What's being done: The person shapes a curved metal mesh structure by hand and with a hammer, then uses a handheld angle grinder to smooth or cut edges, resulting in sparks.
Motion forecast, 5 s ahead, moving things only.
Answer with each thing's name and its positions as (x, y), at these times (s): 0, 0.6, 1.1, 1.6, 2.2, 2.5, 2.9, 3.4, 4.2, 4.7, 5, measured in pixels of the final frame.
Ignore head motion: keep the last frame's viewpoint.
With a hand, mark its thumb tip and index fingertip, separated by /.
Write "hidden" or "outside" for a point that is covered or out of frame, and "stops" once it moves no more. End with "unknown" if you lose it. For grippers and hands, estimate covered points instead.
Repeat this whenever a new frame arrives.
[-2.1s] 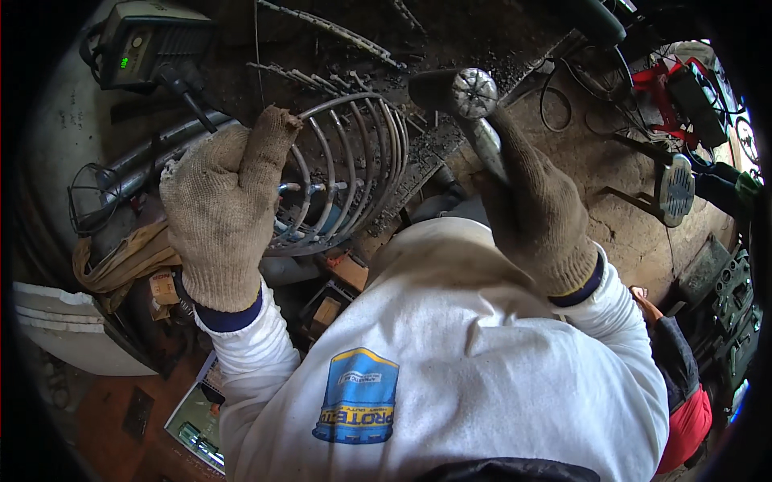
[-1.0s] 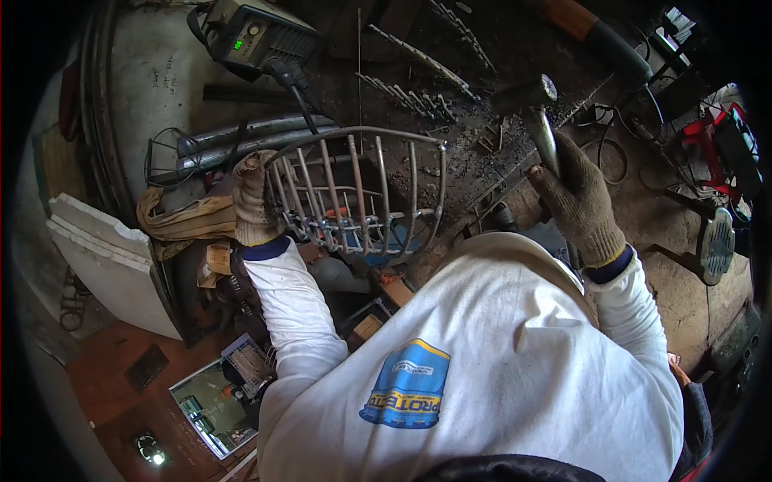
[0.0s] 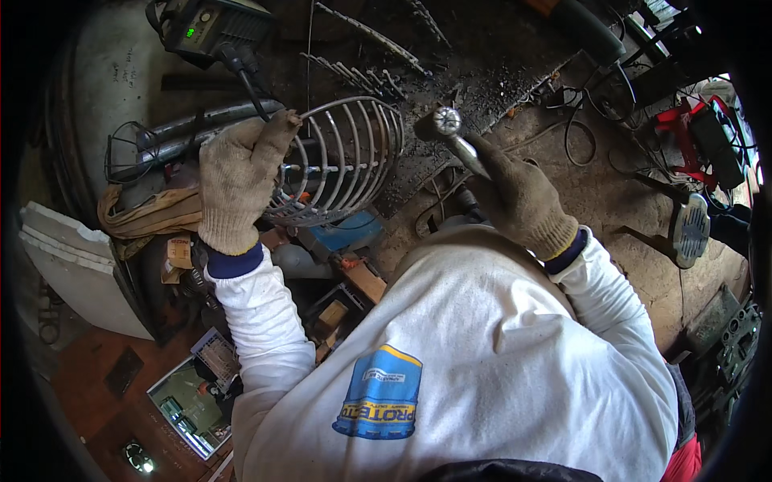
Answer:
curved metal wire cage: (332, 163) (337, 154) (334, 152) (332, 152) (304, 171) (273, 177) (224, 208) (223, 193) (290, 193) (316, 176) (294, 184)
metal-handled hammer: (458, 145) (455, 132) (445, 128) (435, 134) (463, 101) (402, 90) (388, 75) (377, 105) (431, 164) (412, 169) (411, 174)
left hand: (294, 115)/(274, 140) (310, 98)/(278, 138) (308, 97)/(280, 140) (311, 97)/(274, 141) (203, 158)/(212, 151) (155, 214)/(173, 187) (168, 308)/(147, 248) (197, 261)/(193, 244) (295, 212)/(250, 177) (327, 188)/(308, 132) (303, 165)/(275, 112)
right hand: (473, 184)/(473, 137) (463, 169)/(462, 111) (460, 169)/(457, 110) (458, 168)/(456, 119) (450, 137)/(453, 112) (390, 116)/(384, 86) (361, 80)/(351, 95) (385, 163)/(364, 116) (454, 190)/(432, 149) (444, 190)/(410, 151) (438, 191)/(398, 151)

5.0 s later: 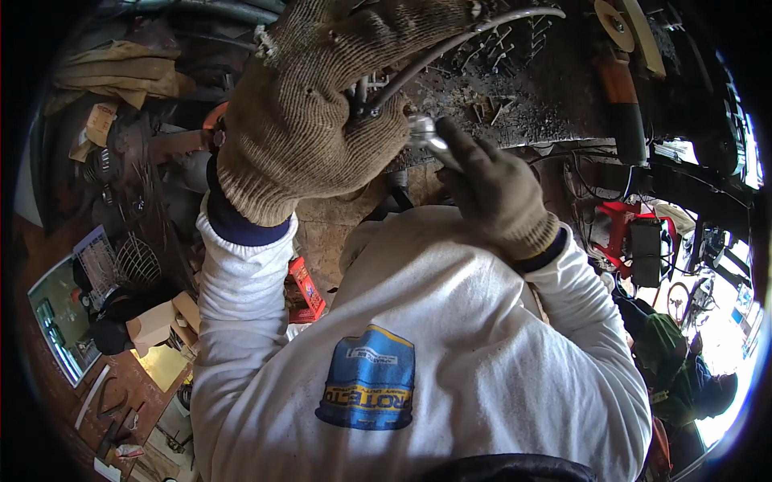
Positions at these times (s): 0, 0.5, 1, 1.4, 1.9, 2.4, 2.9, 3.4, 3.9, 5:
curved metal wire cage: (380, 87) (380, 82) (380, 75) (374, 83) (366, 79) (371, 81) (383, 75) (352, 68) (273, 81) (340, 131)
metal-handled hammer: (437, 145) (438, 134) (431, 137) (458, 127) (438, 126) (445, 127) (463, 119) (478, 114) (480, 112) (598, 185)
left hand: (395, 73)/(455, 5) (376, 79)/(440, 15) (368, 82)/(405, 13) (337, 115)/(340, 49) (335, 106)/(349, 35) (316, 113)/(324, 55) (347, 100)/(365, 18) (320, 107)/(296, 35) (154, 111)/(182, 82) (265, 123)/(239, 129)
right hand: (450, 174)/(441, 117) (461, 171)/(454, 125) (452, 174)/(445, 121) (465, 165)/(467, 104) (451, 168)/(447, 120) (456, 163)/(453, 115) (463, 155)/(464, 108) (483, 143)/(484, 100) (488, 129)/(487, 88) (494, 34)/(438, 19)

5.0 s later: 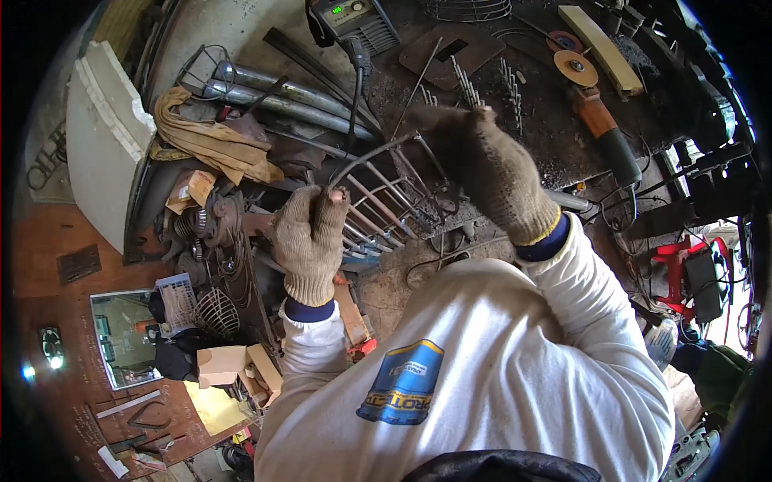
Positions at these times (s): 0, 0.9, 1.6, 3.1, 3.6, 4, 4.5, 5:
curved metal wire cage: (386, 199) (353, 168) (366, 162) (432, 189) (425, 173) (405, 160) (414, 163) (400, 169)
metal-handled hammer: (561, 199) (522, 165) (548, 172) (508, 154) (530, 202) (514, 202) (490, 199) (529, 215)
left hand: (344, 191)/(329, 198) (261, 166)/(274, 160) (319, 172)/(322, 181) (400, 171)/(387, 171) (396, 165)/(385, 167) (380, 154)/(363, 161) (392, 162)/(379, 166) (386, 164)/(369, 165)
right hand: (454, 126)/(429, 125) (512, 179)/(510, 169) (522, 179)/(518, 170) (484, 181)/(498, 155) (506, 227)/(511, 185) (502, 223)/(514, 187) (483, 219)/(493, 182) (511, 226)/(518, 187)

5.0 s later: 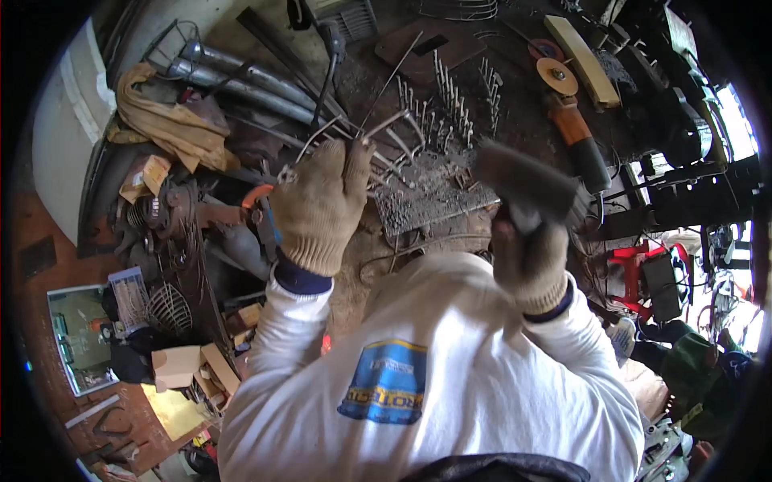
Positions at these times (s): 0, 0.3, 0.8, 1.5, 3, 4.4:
curved metal wire cage: (374, 151) (401, 155) (409, 171) (406, 162) (387, 162) (383, 151)
metal-handled hammer: (525, 207) (517, 157) (511, 148) (507, 138) (484, 191) (474, 221)
left hand: (359, 144)/(340, 144) (357, 132)/(346, 140) (355, 143)/(366, 142) (351, 112)/(366, 107) (342, 145)/(327, 135) (362, 148)/(333, 148)
right hand: (491, 217)/(502, 177) (481, 183)/(501, 153) (480, 175)/(486, 152) (474, 159)/(487, 152) (485, 207)/(491, 171) (476, 236)/(485, 189)

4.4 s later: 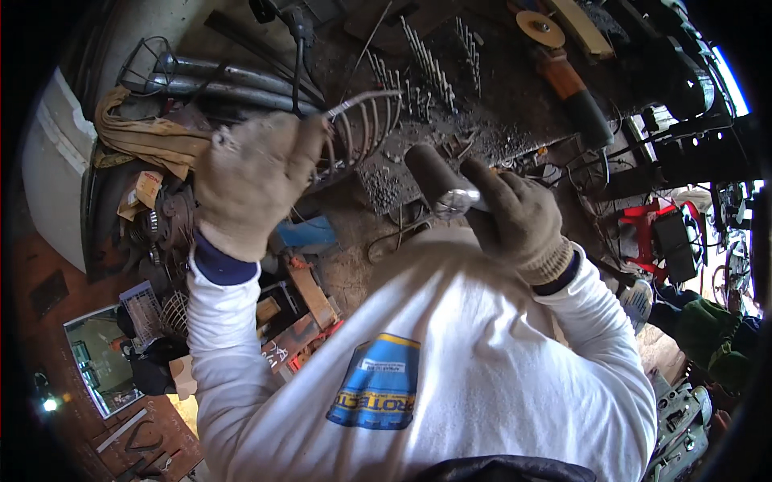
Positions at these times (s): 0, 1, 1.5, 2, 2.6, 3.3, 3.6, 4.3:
curved metal wire cage: (350, 135) (334, 136) (350, 138) (368, 135) (354, 157) (307, 159) (317, 159) (323, 172)
metal-handled hammer: (462, 196) (445, 144) (489, 101) (471, 93) (441, 125) (451, 174) (436, 180) (483, 189)
left hand: (325, 136)/(297, 140) (309, 122)/(279, 134) (288, 104)/(283, 100) (317, 108)/(309, 104) (285, 162)/(301, 149) (274, 161)/(259, 135) (298, 162)/(285, 134) (251, 218)/(231, 185)
right hand: (467, 212)/(470, 160) (454, 183)/(455, 140) (460, 114)/(464, 100) (445, 117)/(441, 111) (426, 178)/(413, 148) (451, 197)/(452, 180) (442, 198)/(436, 175) (481, 208)/(476, 194)

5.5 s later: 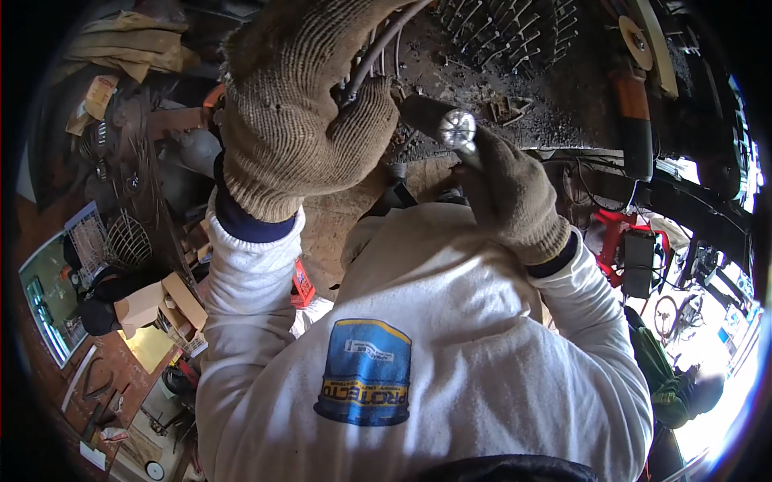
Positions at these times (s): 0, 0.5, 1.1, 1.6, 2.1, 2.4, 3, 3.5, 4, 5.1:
curved metal wire cage: (380, 58) (393, 53) (352, 79) (363, 85) (370, 82) (353, 78) (275, 90) (311, 68) (381, 85) (399, 97)
metal-handled hammer: (462, 142) (439, 148) (457, 143) (457, 152) (462, 147) (472, 125) (494, 115) hidden hidden (621, 220)
left hand: (384, 66)/outside (379, 54)/outside (332, 94)/(283, 16) (338, 102)/(343, 37) (347, 103)/(348, 38) (320, 90)/(296, 17) (131, 185)/(150, 143) (129, 88)/(162, 20) (216, 20)/(277, 17) (210, 37)/(278, 32)
right hand: (461, 169)/(464, 124) (454, 174)/(456, 128) (459, 175)/(460, 124) (451, 180)/(454, 135) (463, 168)/(463, 123) (476, 150)/(483, 113) (465, 165)/(497, 73) (466, 238)/(435, 167) (583, 72)/(474, 44) (546, 92)/(501, 56)

